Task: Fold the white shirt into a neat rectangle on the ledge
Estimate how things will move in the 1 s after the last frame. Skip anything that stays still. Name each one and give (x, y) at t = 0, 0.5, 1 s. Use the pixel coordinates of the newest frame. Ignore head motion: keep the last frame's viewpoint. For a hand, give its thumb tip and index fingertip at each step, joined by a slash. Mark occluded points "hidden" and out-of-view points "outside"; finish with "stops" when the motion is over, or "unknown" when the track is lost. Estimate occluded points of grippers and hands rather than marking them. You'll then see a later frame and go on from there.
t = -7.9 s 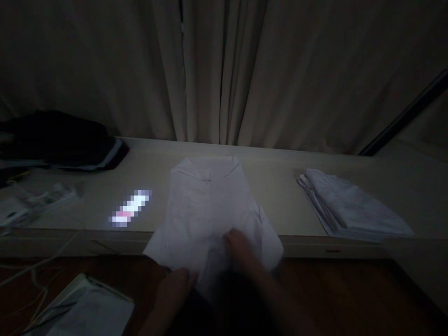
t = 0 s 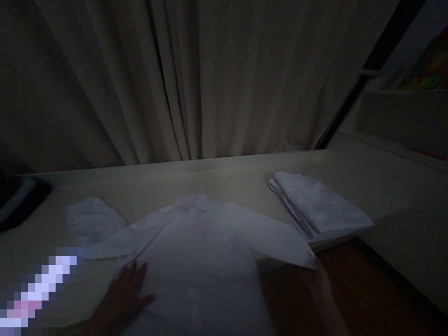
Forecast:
white collared shirt: (193, 280) (187, 278) (192, 269)
left hand: (152, 294)/(144, 267) (215, 262)/(211, 245) (252, 266)/(244, 238)

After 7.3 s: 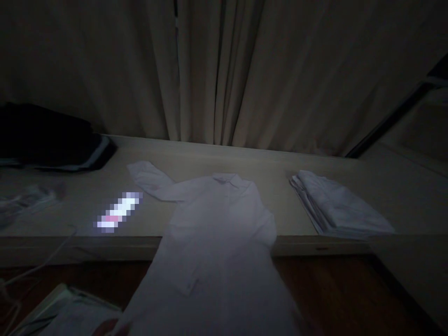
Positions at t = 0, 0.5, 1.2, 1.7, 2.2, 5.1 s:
white collared shirt: (221, 252) (217, 261) (216, 259) (216, 257) (216, 257) (221, 232)
right hand: (295, 306)/(295, 302) (270, 303)/(265, 299) (193, 297)/(187, 294) (200, 300)/(193, 298) (199, 282)/(194, 285) (251, 263)/(248, 256)

